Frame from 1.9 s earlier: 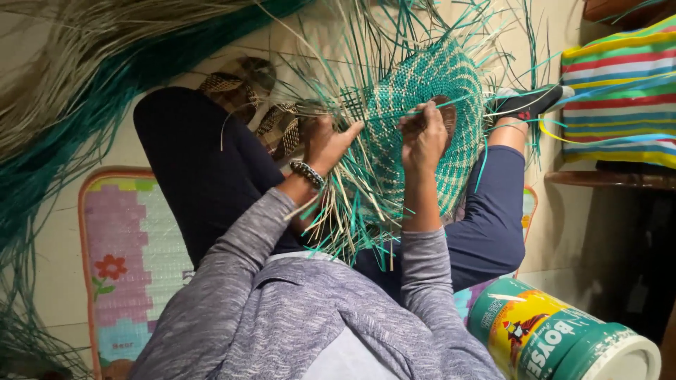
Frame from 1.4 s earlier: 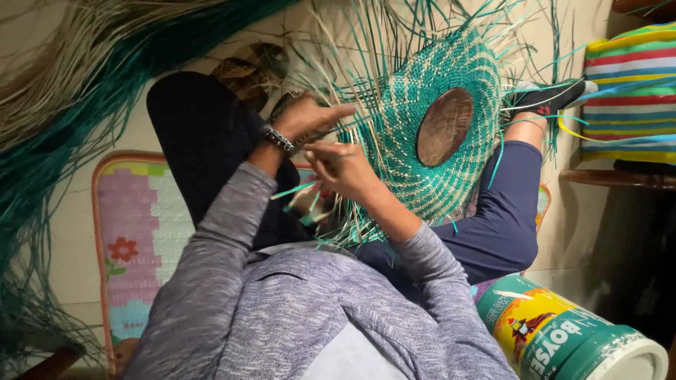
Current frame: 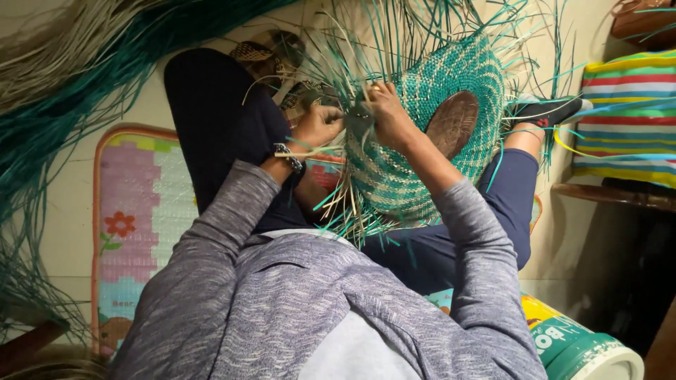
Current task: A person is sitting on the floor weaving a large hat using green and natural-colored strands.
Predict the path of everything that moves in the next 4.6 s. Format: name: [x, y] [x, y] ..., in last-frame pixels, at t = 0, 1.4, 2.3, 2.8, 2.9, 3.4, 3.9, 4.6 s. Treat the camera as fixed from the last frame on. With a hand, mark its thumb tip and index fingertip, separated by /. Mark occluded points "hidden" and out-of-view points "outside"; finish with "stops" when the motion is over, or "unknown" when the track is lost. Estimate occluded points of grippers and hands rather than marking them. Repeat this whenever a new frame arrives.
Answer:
green and natural woven straw hat: [428, 129] [436, 126] [434, 127] [441, 125] [443, 124] [441, 123] [443, 125] [444, 130]
left hand: [341, 124]/[345, 124] [346, 117]/[345, 121] [343, 126]/[345, 120] [351, 120]/[349, 124] [349, 119]/[346, 122] [354, 117]/[352, 113] [357, 120]/[357, 119] [360, 120]/[350, 119]
right hand: [349, 125]/[356, 118] [359, 126]/[361, 122] [351, 111]/[363, 104] [369, 117]/[366, 117] [364, 106]/[368, 105] [369, 127]/[365, 126] [371, 118]/[368, 116] [374, 114]/[372, 110]

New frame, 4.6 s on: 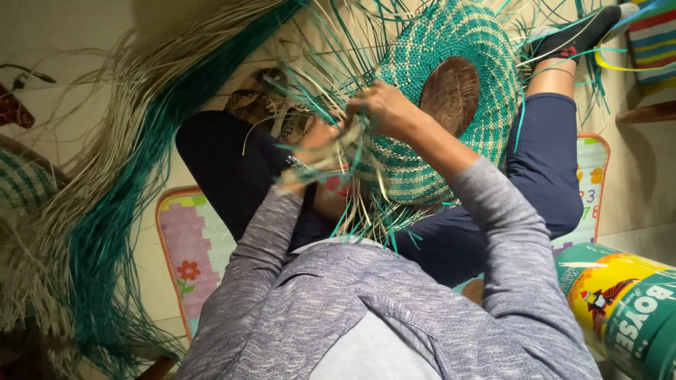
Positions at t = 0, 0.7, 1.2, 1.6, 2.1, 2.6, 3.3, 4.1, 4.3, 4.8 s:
green and natural woven straw hat: [438, 103] [435, 102] [431, 108] [423, 111] [432, 110] stops
left hand: [353, 125]/[346, 126] [348, 129]/[337, 137] [344, 123]/[340, 128] [344, 123]/[341, 125] [351, 122]/[347, 119] [359, 115]/[347, 118] [339, 124]/[339, 117] [350, 124]/[352, 127] [328, 115]/[332, 112] [345, 121]/[347, 129]
right hand: [359, 116]/[355, 114] [352, 118]/[346, 100] [389, 112]/[358, 89] [473, 44]/[422, 39] [352, 113]/[361, 113] [352, 123]/[363, 116] [352, 105]/[352, 104] [345, 95]/[343, 96] [353, 107]/[350, 101] [365, 121]/[361, 117]

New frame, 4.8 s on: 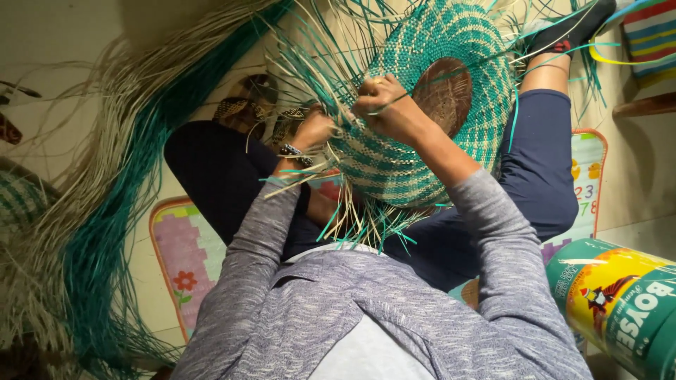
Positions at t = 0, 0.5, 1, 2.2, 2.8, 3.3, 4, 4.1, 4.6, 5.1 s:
left hand: [342, 118]/[345, 126] [329, 109]/[344, 106] [331, 125]/[333, 132] [333, 111]/[345, 112] [351, 112]/[346, 118] [339, 104]/[337, 107] [350, 130]/[345, 120] [351, 129]/[348, 120] [360, 115]/[345, 116] [334, 130]/[329, 140]
right hand: [361, 116]/[357, 112] [358, 110]/[353, 102] [360, 127]/[367, 125] [365, 106]/[362, 106] [368, 130]/[370, 124] [367, 149]/[348, 152] [363, 123]/[359, 110] [365, 121]/[357, 110] [364, 92]/[356, 98] [304, 181]/[300, 178]

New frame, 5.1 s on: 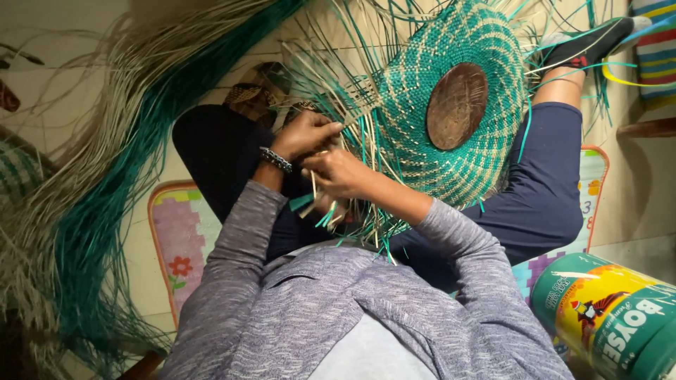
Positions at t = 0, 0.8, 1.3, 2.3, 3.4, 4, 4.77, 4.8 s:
green and natural woven straw hat: [447, 108] [433, 108] stops
left hand: [340, 126]/[334, 136] [333, 132]/[335, 135] [330, 132]/[332, 131] [325, 130]/[325, 126] [343, 124]/[341, 126] [346, 125]/[345, 121] [349, 117]/[340, 131] [348, 118]/[340, 131]
right hand: [308, 176]/[304, 172] [384, 152]/[375, 100] [335, 125]/[348, 122] [343, 131]/[345, 122] [331, 109]/[339, 104] [345, 113]/[348, 109] [341, 106]/[349, 104] [339, 104]/[348, 102]

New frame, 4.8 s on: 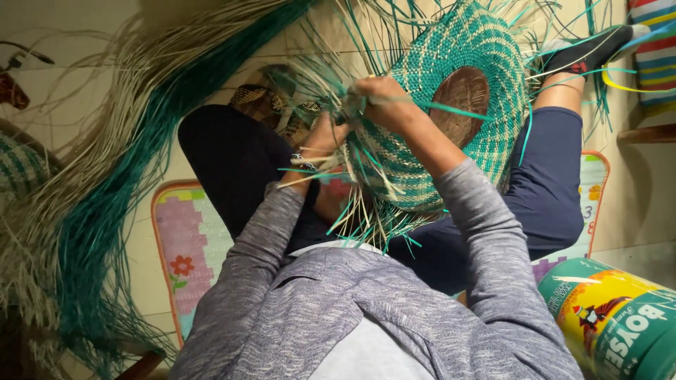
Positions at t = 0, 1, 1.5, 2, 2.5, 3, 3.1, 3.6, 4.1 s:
left hand: [357, 121]/[349, 133] [361, 123]/[352, 120] [359, 119]/[361, 116] [354, 122]/[356, 122] [360, 114]/[359, 118] [358, 120]/[362, 122] [355, 124]/[364, 117] [364, 119]/[359, 120] [359, 113]/[352, 120]
right hand: [349, 107]/[358, 105] [370, 126]/[377, 127] [357, 111]/[369, 108] [362, 102]/[363, 99] [370, 116]/[370, 103] [361, 108]/[361, 107] [356, 94]/[357, 93] [370, 120]/[372, 119] [361, 104]/[360, 93]

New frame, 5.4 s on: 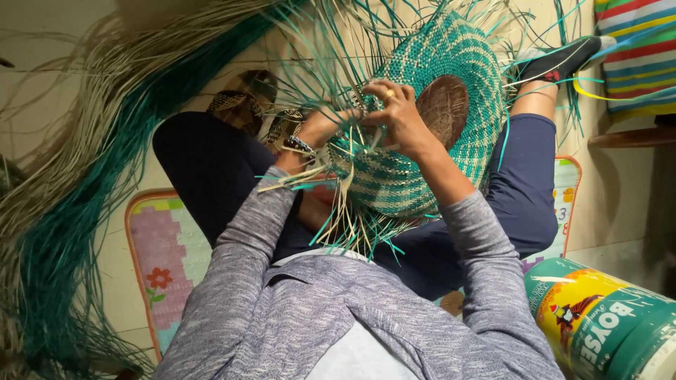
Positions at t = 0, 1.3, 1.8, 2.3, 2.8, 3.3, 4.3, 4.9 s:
left hand: [354, 113]/[347, 115] [362, 114]/[347, 111] [366, 119]/[349, 114] [366, 117]/[351, 102] [350, 119]/[340, 112] [328, 134]/[325, 140] [327, 127]/[330, 129] [314, 125]/[320, 117]
right hand: [362, 130]/[364, 124] [371, 126]/[366, 125] [373, 182]/[356, 182] [376, 117]/[378, 112] [328, 122]/[320, 135] [294, 181]/[298, 184] [325, 123]/[344, 114] [332, 118]/[328, 118]

